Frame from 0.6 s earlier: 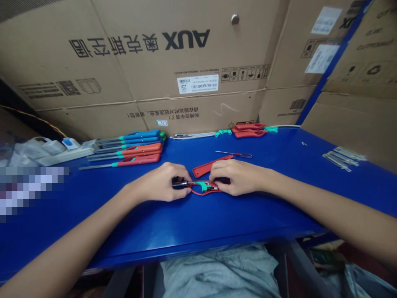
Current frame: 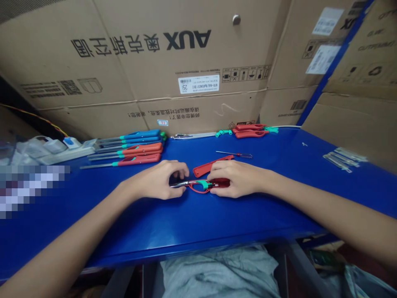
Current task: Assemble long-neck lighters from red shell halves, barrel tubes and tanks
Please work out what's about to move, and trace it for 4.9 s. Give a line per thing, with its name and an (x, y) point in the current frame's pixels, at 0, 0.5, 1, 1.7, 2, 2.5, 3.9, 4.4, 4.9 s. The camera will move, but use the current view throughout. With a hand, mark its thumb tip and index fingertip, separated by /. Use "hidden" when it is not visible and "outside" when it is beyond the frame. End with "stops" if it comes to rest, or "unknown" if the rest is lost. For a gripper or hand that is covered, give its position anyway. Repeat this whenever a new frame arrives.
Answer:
left hand: (183, 188)/(187, 181) (176, 186)/(179, 188) (177, 186)/(179, 186) (177, 185)/(181, 187) (178, 185)/(180, 188) (179, 185)/(181, 189) (181, 184)/(181, 190) (181, 186)/(185, 185) (183, 185)/(187, 186)

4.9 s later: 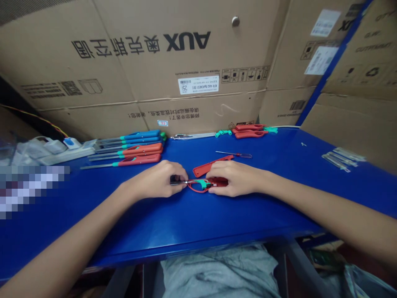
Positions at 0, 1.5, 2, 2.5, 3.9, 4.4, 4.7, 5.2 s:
metal barrel tube: (177, 183) (179, 180) (176, 179) (175, 178) (135, 181) hidden hidden hidden
left hand: (184, 185)/(187, 186) (181, 181)/(184, 186) (180, 181)/(181, 184) (181, 179)/(182, 181) (193, 191)/(195, 182) stops
right hand: (211, 190)/(209, 185) (212, 187)/(207, 182) (212, 188)/(207, 181) (211, 188)/(207, 181) (215, 190)/(210, 181) (214, 167)/(212, 168) (217, 169)/(214, 172) (219, 171)/(210, 175)

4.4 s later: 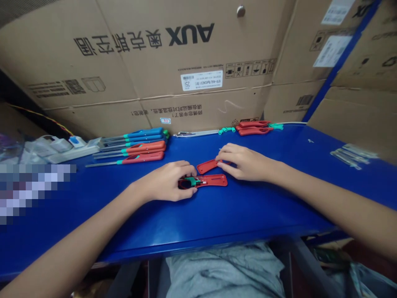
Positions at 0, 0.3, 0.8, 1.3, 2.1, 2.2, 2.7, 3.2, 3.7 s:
clear gas tank with white valve: hidden hidden hidden hidden (333, 158) (317, 160) (217, 144) (216, 151) (217, 154)
left hand: (194, 189)/(195, 181) (194, 189)/(195, 181) (195, 189)/(197, 181) (193, 192)/(199, 183) (200, 190)/(203, 182) (201, 191)/(205, 184) (199, 192)/(203, 182) stops
right hand: (218, 164)/(215, 165) (221, 167)/(217, 169) (223, 168)/(213, 172) (245, 141)/(238, 139) (332, 160)/(329, 158) (312, 158)/(306, 156) (210, 144)/(215, 150) (211, 150)/(213, 157) (213, 156)/(211, 158)

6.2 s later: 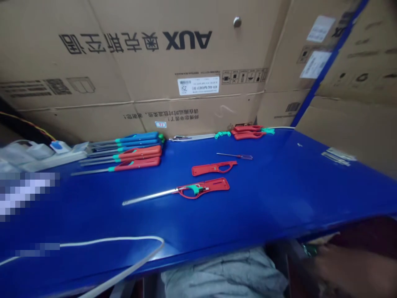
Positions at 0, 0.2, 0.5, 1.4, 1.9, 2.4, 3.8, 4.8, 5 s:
clear gas tank with white valve: hidden (285, 224) (216, 172) (223, 187) (218, 182) (216, 183) (224, 169) (226, 171) (227, 171)

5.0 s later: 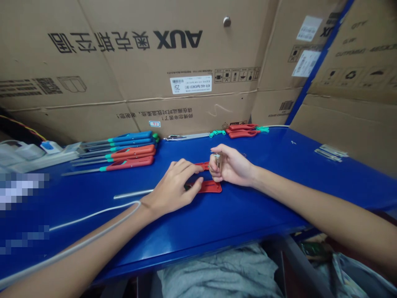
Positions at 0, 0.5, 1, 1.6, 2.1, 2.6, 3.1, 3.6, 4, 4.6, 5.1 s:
red lighter shell half with green trigger: (205, 187) (205, 187) (205, 187) (205, 187) (205, 187) (205, 187) (199, 188) (199, 190) (204, 194) (210, 197) (209, 196)
clear gas tank with white valve: (218, 161) (214, 162) (211, 165) (211, 166) (211, 166) (215, 161) (212, 166) (210, 175) (216, 182) (217, 189) (214, 184)
left hand: (200, 179)/(203, 175) (201, 179)/(206, 160) (204, 182)/(210, 156) (203, 181)/(208, 158) (203, 181)/(209, 160) (195, 171)/(194, 174) (189, 189)/(192, 188) (190, 191)/(193, 187) (203, 196)/(202, 180) (205, 198)/(206, 186) (203, 197)/(205, 184)
right hand: (210, 148)/(219, 166) (208, 150)/(208, 163) (206, 156)/(208, 164) (205, 158)/(209, 164) (205, 160)/(211, 165) (205, 151)/(211, 157) (209, 173)/(207, 169) (210, 180)/(204, 179) (207, 189)/(208, 189) (211, 192)/(206, 196) (206, 194)/(205, 194)

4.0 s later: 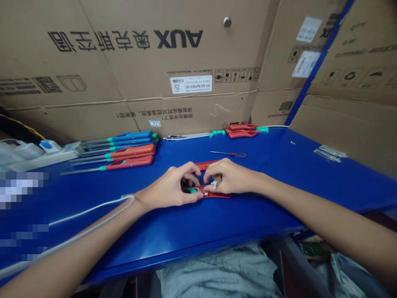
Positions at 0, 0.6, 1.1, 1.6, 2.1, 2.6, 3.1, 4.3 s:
red lighter shell half with green trigger: (203, 194) (209, 197) (208, 196) (208, 197) (207, 194) (202, 185) stops
clear gas tank with white valve: (216, 182) (216, 189) (214, 184) (213, 173) (214, 171) (210, 170) (210, 172) (209, 173)
left hand: (203, 196)/(202, 179) (205, 198)/(205, 185) (202, 197)/(205, 183) (198, 188)/(198, 192) (197, 186)/(199, 189) (193, 178)/(194, 181) (194, 179)/(197, 180) (194, 180)/(197, 183)
right hand: (207, 188)/(208, 189) (210, 191)/(205, 196) (206, 193)/(204, 193) (211, 188)/(207, 178) (214, 178)/(209, 177) (207, 173)/(202, 172) (207, 178)/(202, 172) (206, 175)/(204, 175)

